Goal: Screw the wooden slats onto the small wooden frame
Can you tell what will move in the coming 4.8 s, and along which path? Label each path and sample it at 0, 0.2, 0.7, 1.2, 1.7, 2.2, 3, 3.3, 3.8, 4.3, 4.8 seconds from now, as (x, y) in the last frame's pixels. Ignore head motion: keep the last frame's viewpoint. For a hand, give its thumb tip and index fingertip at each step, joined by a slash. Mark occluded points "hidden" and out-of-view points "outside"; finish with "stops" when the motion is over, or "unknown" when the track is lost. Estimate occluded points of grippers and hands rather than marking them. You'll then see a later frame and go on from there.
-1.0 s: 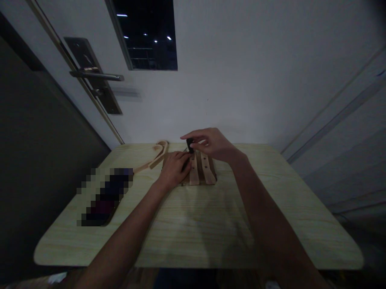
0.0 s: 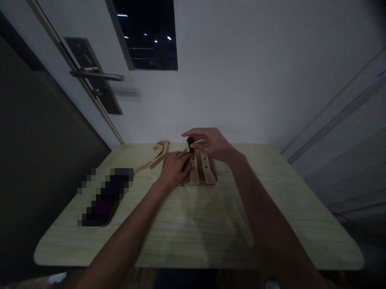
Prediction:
right hand: (191, 146)/(182, 139) (186, 149)/(180, 134) (193, 148)/(178, 144) (190, 147)/(189, 144) (194, 147)/(182, 143) (184, 149)/(190, 144) (190, 145)/(184, 138) (188, 144)/(192, 146) (194, 139)/(189, 138) (187, 144)/(195, 141) (200, 142)/(188, 135)

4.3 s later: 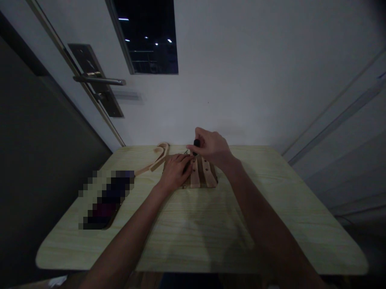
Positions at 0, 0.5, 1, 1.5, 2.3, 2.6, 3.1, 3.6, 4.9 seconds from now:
right hand: (188, 147)/(196, 144) (201, 145)/(189, 138) (191, 146)/(198, 142) (199, 142)/(189, 137) (191, 145)/(191, 147) (196, 144)/(188, 142) (191, 144)/(197, 142) (192, 146)/(189, 145) (195, 144)/(192, 141)

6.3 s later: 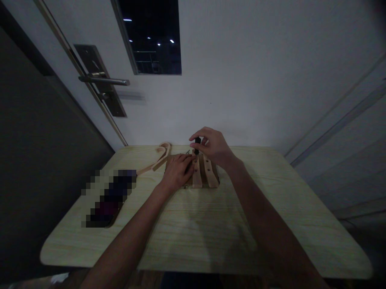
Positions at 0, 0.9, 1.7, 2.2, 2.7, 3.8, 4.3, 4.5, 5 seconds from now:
right hand: (189, 145)/(190, 142) (187, 145)/(194, 145) (191, 147)/(191, 144) (197, 146)/(189, 142) (193, 146)/(190, 141) (191, 148)/(202, 146) (192, 146)/(188, 145) (196, 141)/(188, 142) (185, 147)/(202, 145)

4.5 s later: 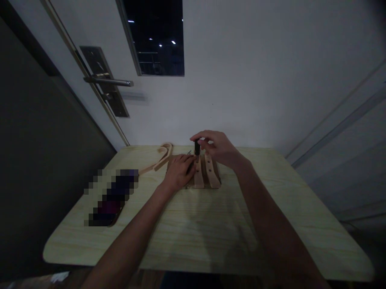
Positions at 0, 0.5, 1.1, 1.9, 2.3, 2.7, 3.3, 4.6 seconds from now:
right hand: (199, 142)/(191, 142) (188, 147)/(204, 145) (199, 148)/(189, 143) (196, 149)/(188, 147) (190, 152)/(188, 146) (193, 147)/(192, 143) (191, 147)/(197, 146) (188, 147)/(201, 144)

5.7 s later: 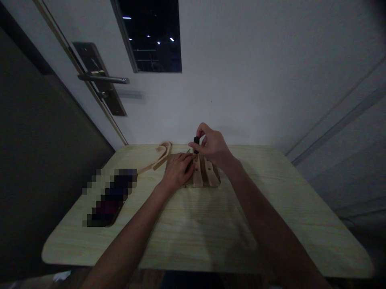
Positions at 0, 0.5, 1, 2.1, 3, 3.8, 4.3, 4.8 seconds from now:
right hand: (190, 145)/(197, 139) (196, 144)/(190, 144) (189, 146)/(193, 145) (196, 142)/(190, 143) (194, 142)/(191, 141) (193, 141)/(194, 139) (197, 142)/(192, 138) (189, 145)/(189, 140)

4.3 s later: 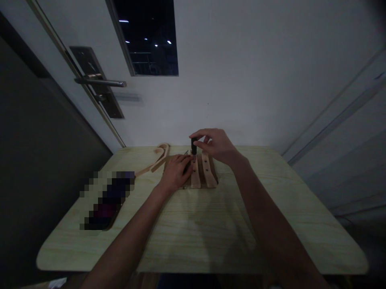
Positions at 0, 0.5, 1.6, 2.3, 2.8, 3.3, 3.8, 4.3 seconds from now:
right hand: (194, 143)/(189, 140) (187, 146)/(186, 142) (193, 145)/(184, 139) (188, 144)/(188, 146) (192, 148)/(187, 145) (193, 152)/(189, 146) (189, 150)/(194, 146) (195, 152)/(193, 146)

